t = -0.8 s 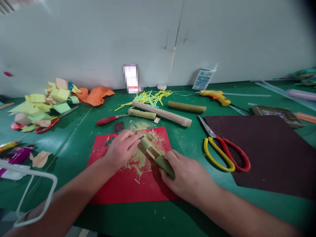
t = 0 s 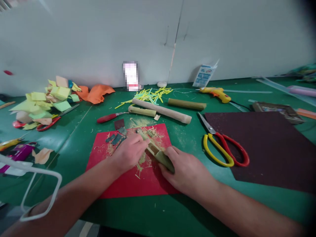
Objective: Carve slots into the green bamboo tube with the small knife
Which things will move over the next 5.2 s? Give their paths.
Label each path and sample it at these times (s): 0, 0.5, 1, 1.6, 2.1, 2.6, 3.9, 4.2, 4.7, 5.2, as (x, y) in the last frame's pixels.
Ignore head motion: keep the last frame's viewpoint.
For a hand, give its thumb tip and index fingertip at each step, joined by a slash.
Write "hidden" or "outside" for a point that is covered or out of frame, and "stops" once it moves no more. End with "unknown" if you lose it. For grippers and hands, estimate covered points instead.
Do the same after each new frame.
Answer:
left hand: (144, 141)/(146, 143) (144, 141)/(147, 142) (144, 141)/(146, 144) (141, 138)/(144, 137) (143, 139)/(146, 140) (143, 140)/(146, 139) (144, 139)/(147, 139) (143, 137)/(147, 136) (144, 140)/(147, 140) (145, 140)/(147, 141)

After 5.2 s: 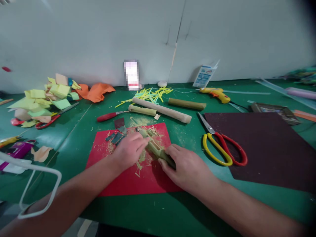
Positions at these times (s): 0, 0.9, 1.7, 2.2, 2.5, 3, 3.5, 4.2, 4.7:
small knife blade: hidden hidden hidden (140, 129) (138, 124) (152, 143) (138, 126) hidden hidden
left hand: (145, 139)/(147, 140) (147, 142)/(150, 142) (150, 147)/(153, 147) (145, 138)/(147, 139) (145, 136)/(147, 137) (147, 142)/(150, 143) (145, 138)/(148, 139) (146, 141)/(150, 139) (144, 139)/(148, 137)

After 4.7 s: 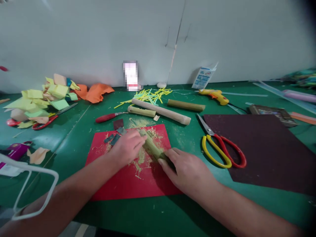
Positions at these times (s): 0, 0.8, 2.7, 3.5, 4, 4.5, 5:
right hand: (163, 159)/(165, 160) (161, 162)/(165, 162) (162, 160)/(166, 162) (162, 160)/(166, 162) (162, 161)/(166, 162) (162, 161)/(165, 163) (163, 166)/(167, 165)

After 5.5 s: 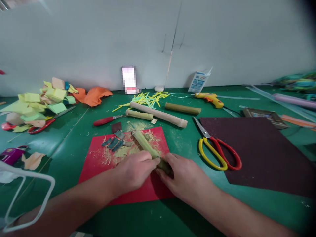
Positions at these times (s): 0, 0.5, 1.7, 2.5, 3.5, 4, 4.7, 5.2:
left hand: (149, 155)/(153, 154) (144, 144)/(146, 145) (152, 161)/(154, 161) (144, 149)/(148, 148) (138, 139)/(140, 138) (141, 147)/(145, 144) (139, 142)/(144, 140) (142, 146)/(146, 144)

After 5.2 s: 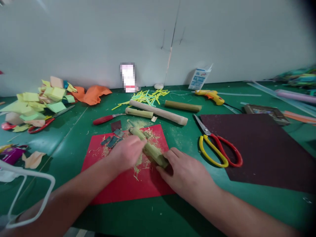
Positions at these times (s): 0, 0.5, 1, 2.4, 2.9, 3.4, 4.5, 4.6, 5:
left hand: (142, 145)/(146, 143) (142, 145)/(145, 146) (136, 137)/(139, 135) (137, 139)/(141, 139) (136, 139)/(140, 139) (136, 140)/(139, 139) (133, 135)/(137, 132) stops
right hand: (163, 165)/(166, 163) (163, 166)/(165, 163) (163, 165)/(165, 161) (167, 165)/(166, 162) (167, 166)/(167, 163) (166, 166)/(167, 164) (165, 159)/(168, 157) stops

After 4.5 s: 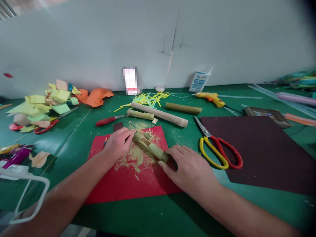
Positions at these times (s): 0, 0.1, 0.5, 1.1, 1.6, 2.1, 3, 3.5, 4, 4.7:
left hand: (134, 136)/(138, 133) (135, 136)/(139, 134) (134, 135)/(138, 132) (138, 139)/(141, 139) (138, 140)/(142, 139) (139, 142)/(143, 143) (140, 145)/(145, 144) (134, 136)/(137, 135) (148, 152)/(153, 149) (142, 144)/(146, 142)

